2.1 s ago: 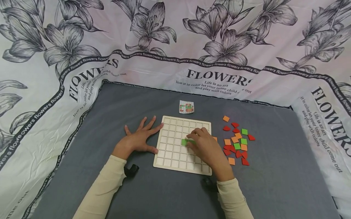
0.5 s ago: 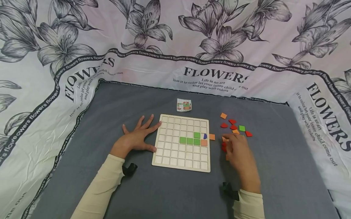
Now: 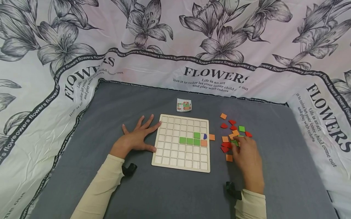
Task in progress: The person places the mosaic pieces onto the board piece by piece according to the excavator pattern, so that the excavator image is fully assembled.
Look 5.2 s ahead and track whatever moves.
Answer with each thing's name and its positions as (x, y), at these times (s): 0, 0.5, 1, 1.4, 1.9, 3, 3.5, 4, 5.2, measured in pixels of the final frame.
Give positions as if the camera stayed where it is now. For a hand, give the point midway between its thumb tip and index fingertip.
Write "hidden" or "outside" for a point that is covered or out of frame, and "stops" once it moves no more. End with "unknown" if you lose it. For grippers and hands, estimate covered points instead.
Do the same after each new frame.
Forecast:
green square tile: (234, 142) (234, 143) (235, 143) (235, 144) (231, 139) (190, 130) (184, 132) stops
right hand: (235, 141) (235, 143) (235, 142) (235, 143) (234, 138) (192, 130) (186, 131) (185, 132) (195, 130)

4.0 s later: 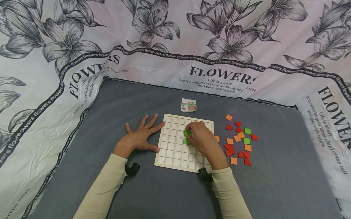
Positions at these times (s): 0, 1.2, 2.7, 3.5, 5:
red quarter-circle tile: (229, 153) hidden (227, 153) (216, 146) (194, 136)
right hand: (189, 133) (199, 131) (231, 155) (219, 146) (197, 137)

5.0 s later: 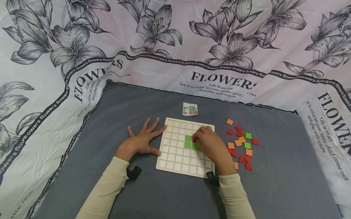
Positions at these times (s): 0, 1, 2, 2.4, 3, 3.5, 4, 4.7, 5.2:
pink and red quarter-circle tile: (234, 153) hidden hidden (234, 152) (233, 154) (232, 153) (226, 150) (189, 151) (186, 153)
right hand: (198, 141) (204, 138) (237, 150) (234, 153) (233, 154) (232, 154) (228, 151) (193, 152) (189, 153)

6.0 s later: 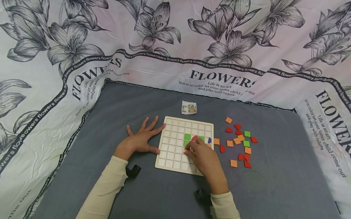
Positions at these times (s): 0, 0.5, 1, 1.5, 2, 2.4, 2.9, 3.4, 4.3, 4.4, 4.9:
orange square tile: (230, 144) (230, 144) (230, 144) (230, 144) (229, 144) (229, 144) (229, 144) (227, 144) (213, 143) (209, 145) (195, 151)
right hand: (187, 152) (187, 153) (187, 152) (201, 148) (221, 141) (231, 141) (231, 144) (230, 144) (215, 143) (211, 144) (197, 151)

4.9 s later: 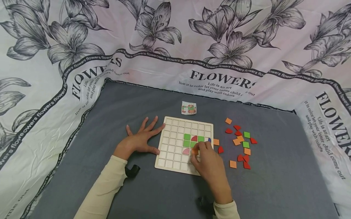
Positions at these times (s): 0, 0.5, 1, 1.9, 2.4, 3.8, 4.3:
right hand: (197, 152) (196, 153) (195, 154) (203, 148) (219, 141) stops

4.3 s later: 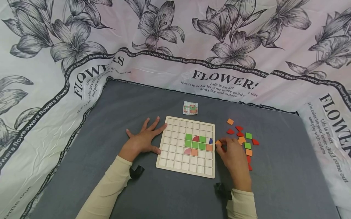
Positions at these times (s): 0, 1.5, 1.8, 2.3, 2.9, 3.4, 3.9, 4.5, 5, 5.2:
orange square tile: (218, 144) (201, 153) stops
right hand: (221, 143) (204, 156) (203, 156) (203, 157) (204, 155) (222, 150) (243, 155) (248, 158) stops

